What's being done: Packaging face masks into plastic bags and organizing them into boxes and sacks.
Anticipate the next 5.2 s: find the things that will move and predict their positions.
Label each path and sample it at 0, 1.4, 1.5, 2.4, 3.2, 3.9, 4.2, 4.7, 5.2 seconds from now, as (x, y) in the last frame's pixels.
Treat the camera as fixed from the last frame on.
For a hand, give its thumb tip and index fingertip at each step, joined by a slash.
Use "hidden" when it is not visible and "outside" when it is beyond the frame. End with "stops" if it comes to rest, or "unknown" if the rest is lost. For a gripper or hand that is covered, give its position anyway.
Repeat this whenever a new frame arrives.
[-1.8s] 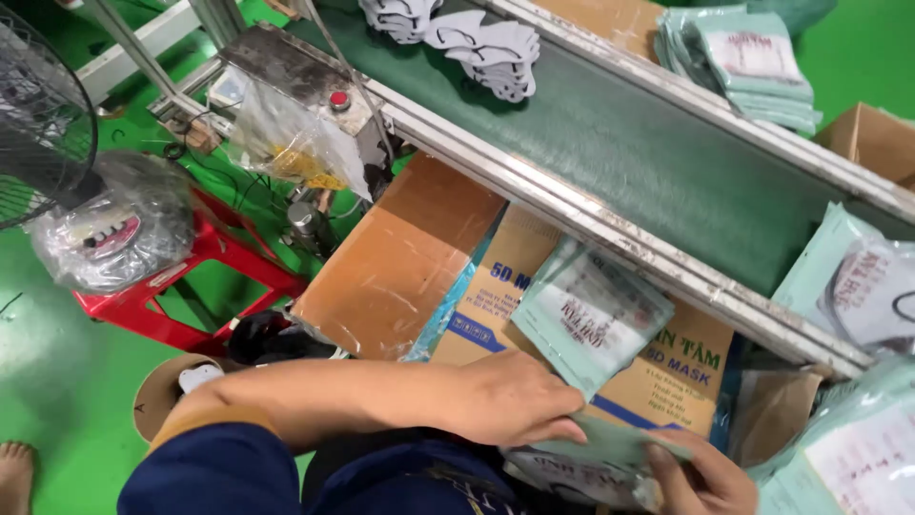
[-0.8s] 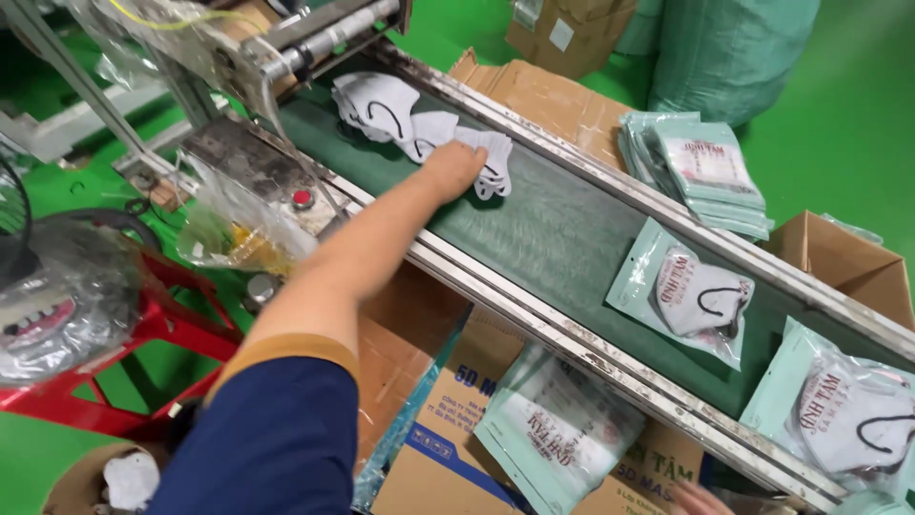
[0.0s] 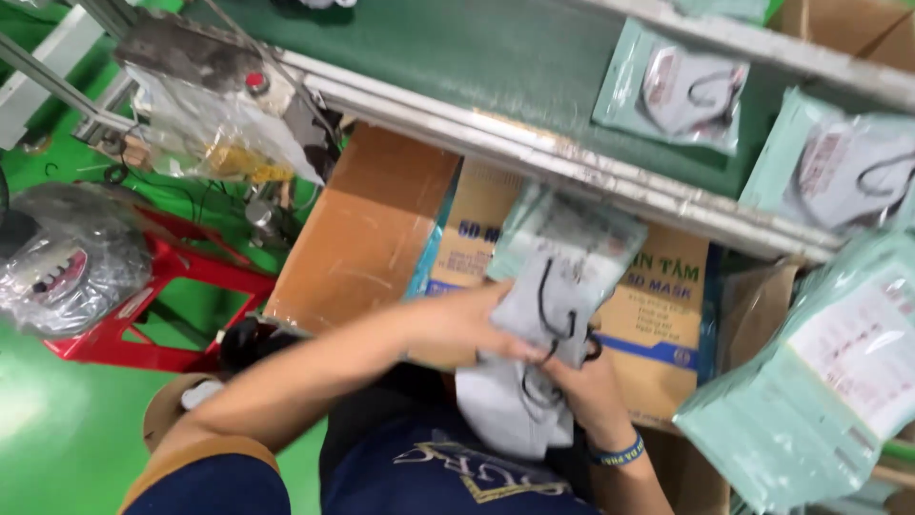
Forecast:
stack of grey face masks: (532, 351) (485, 351) (475, 335) (519, 365) (509, 323) (539, 300) (553, 309) hidden hidden
mint plastic mask pouch: (572, 246) (572, 246) (572, 246) (577, 250) (588, 336) (628, 287) (604, 297) (539, 397) (542, 379)
left hand: (523, 344)/(535, 287) (486, 351)/(491, 298) (481, 335)/(489, 291) (510, 370)/(540, 311) (506, 327)/(537, 302) (540, 302)/(542, 287) (547, 337)/(559, 315) (555, 427)/(560, 409) (528, 372)/(523, 359)
right hand: (543, 354)/(545, 339) (506, 357)/(506, 334) (498, 360)/(498, 321) (568, 316)/(573, 311) (591, 306)/(577, 288) (544, 327)/(559, 279) (551, 347)/(562, 301) (558, 405)/(557, 362) (565, 371)/(562, 361)

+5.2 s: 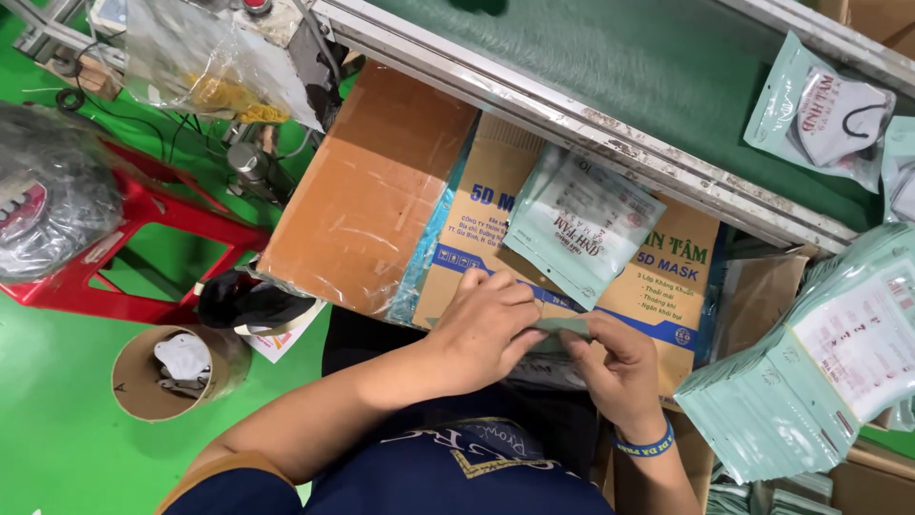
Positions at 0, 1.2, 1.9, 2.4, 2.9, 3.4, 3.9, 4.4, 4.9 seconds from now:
mint plastic mask pouch: (555, 351) (515, 365) outside stops
stack of grey face masks: outside outside outside outside outside (529, 214) (441, 248) (443, 254) (487, 260)
mint plastic mask pouch: (582, 225) (582, 225) (601, 244) (598, 271) (615, 257) (613, 243) stops
left hand: (536, 343)/(532, 330) (496, 351)/(487, 338) (553, 242)/(538, 198) (443, 36)/outside outside (480, 229)/(472, 84) (441, 290)/(446, 217) (446, 293)/(441, 227) (432, 286)/(428, 237)
right hand: (570, 343)/(566, 333) (553, 362)/(539, 347) (609, 259)/(645, 243) unknown

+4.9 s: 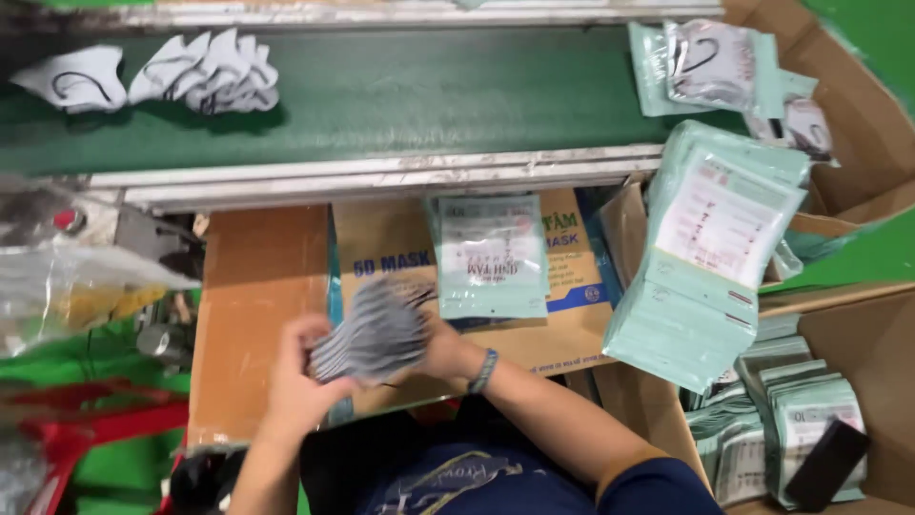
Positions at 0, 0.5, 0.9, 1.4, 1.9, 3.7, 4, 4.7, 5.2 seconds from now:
stack of grey face masks: (372, 336) (328, 344) (471, 413) (396, 413) (403, 392) hidden hidden hidden hidden
mint plastic mask pouch: (490, 257) (494, 263) (479, 260) (496, 332) (442, 352) (611, 117) stops
stack of grey face masks: (212, 74) (212, 74) (212, 74) (212, 74) (212, 74) (198, 65) (216, 69) (386, 322) (405, 378)
left hand: (357, 368)/(336, 324) (339, 352)/(334, 321) (487, 405)/(484, 365) (433, 372)/(445, 343) (449, 352)/(461, 334) (234, 105)/(252, 41) (257, 78)/(273, 55) (408, 368)/(401, 299) (409, 379)/(393, 327)
right hand: (382, 365)/(373, 335) (509, 315)/(504, 300) (499, 313)/(494, 302) (503, 315)/(481, 310) (435, 404)/(419, 371) unknown

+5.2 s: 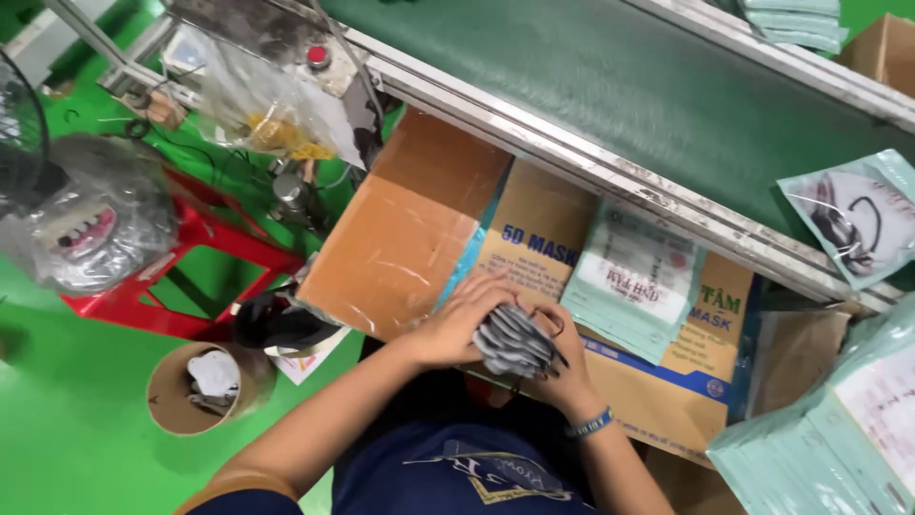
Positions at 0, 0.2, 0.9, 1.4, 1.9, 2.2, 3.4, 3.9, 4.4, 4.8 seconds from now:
stack of grey face masks: (515, 340) (546, 321) (579, 386) (588, 350) (597, 300) hidden hidden hidden hidden hidden
mint plastic mask pouch: (633, 280) (633, 280) (623, 260) (619, 325) (645, 297) (579, 371) (599, 390) (746, 102) stops
stack of grey face masks: outside outside outside outside outside outside outside outside (460, 20) (581, 167)
left hand: (499, 344)/(512, 292) (510, 355)/(517, 287) (557, 388)/(585, 329) (552, 356)/(570, 342) (561, 311)/(577, 299) (586, 393)/(603, 370) (591, 344)/(574, 333) (561, 77)/outside (480, 36)/(481, 22) (562, 190)/(554, 117)
right hand: (512, 345)/(518, 314) (527, 342)/(529, 317) (607, 325)/(608, 314) (639, 312)/(619, 299) (577, 325)/(598, 283) (582, 378)/(598, 326) (682, 381)/(693, 363) unknown

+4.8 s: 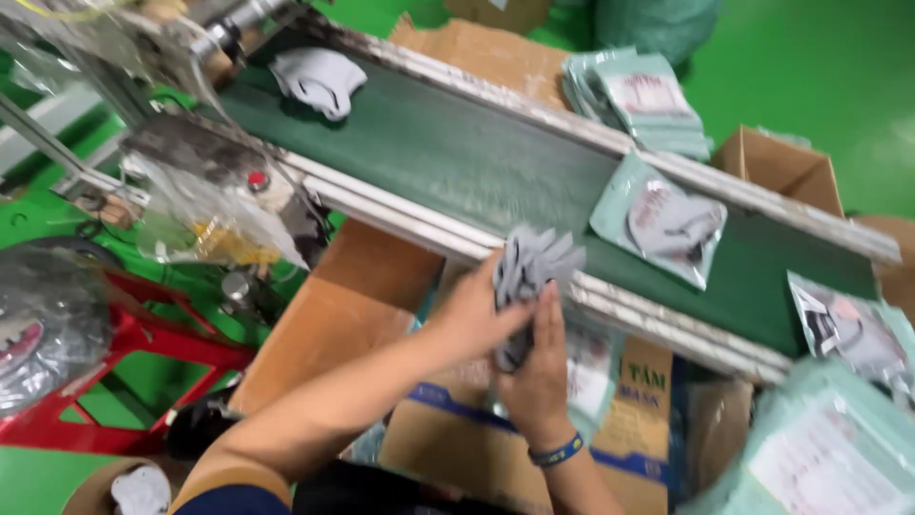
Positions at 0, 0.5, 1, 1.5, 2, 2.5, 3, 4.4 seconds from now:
stack of grey face masks: (532, 279) (461, 426) (448, 450) (481, 443) (511, 498) (499, 463) (495, 427) (535, 436)
mint plastic mask pouch: (589, 372) (589, 372) (589, 372) (589, 372) (559, 361) (542, 437) (543, 408) (526, 437)
left hand: (517, 296)/(507, 231) (460, 420)/(481, 360) (446, 421)/(455, 385) (446, 475)/(463, 409) (510, 486)/(532, 413) (490, 442)/(510, 430) (498, 402)/(507, 382) (510, 422)/(524, 412)
right hand: (490, 357)/(550, 302) (482, 437)/(505, 373) (465, 429)/(481, 400) (464, 461)/(464, 427) (550, 410)/(553, 400) (569, 401)/(550, 388) (521, 421)/(531, 378) (477, 484)/(479, 436)

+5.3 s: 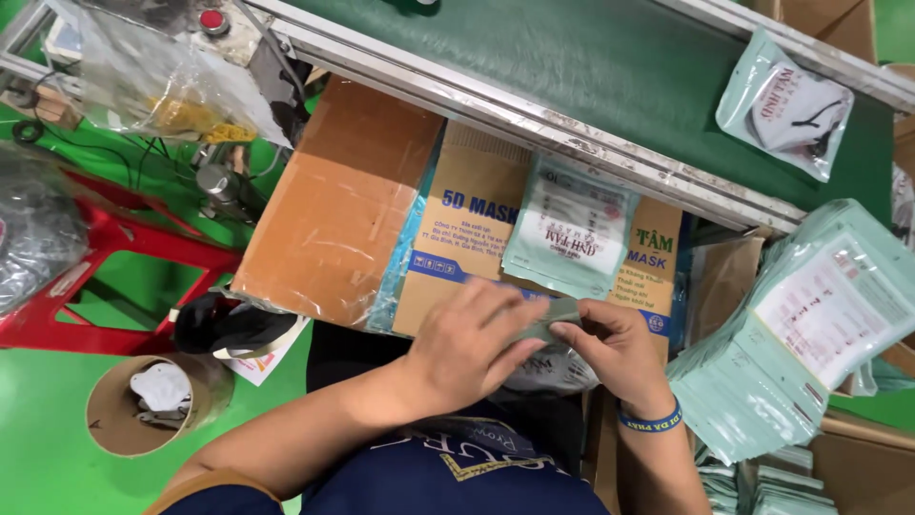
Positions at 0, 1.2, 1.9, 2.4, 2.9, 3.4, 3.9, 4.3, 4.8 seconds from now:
mint plastic mask pouch: (550, 348) (536, 347) (547, 353) (579, 350) (577, 332) (705, 93) stops
stack of grey face masks: outside outside outside outside outside outside outside outside (482, 244)
left hand: (536, 344)/(539, 311) (507, 341)/(501, 312) (505, 330)/(496, 318) (505, 331)/(518, 308) (528, 316)/(526, 306) (548, 30)/outside outside (531, 111)/(533, 5) (473, 285)/(484, 226)
right hand: (559, 333)/(555, 324) (549, 341)/(550, 333) (573, 336)/(570, 327) (625, 336)/(626, 323) (594, 333)/(594, 318) (794, 263)/(829, 251) unknown

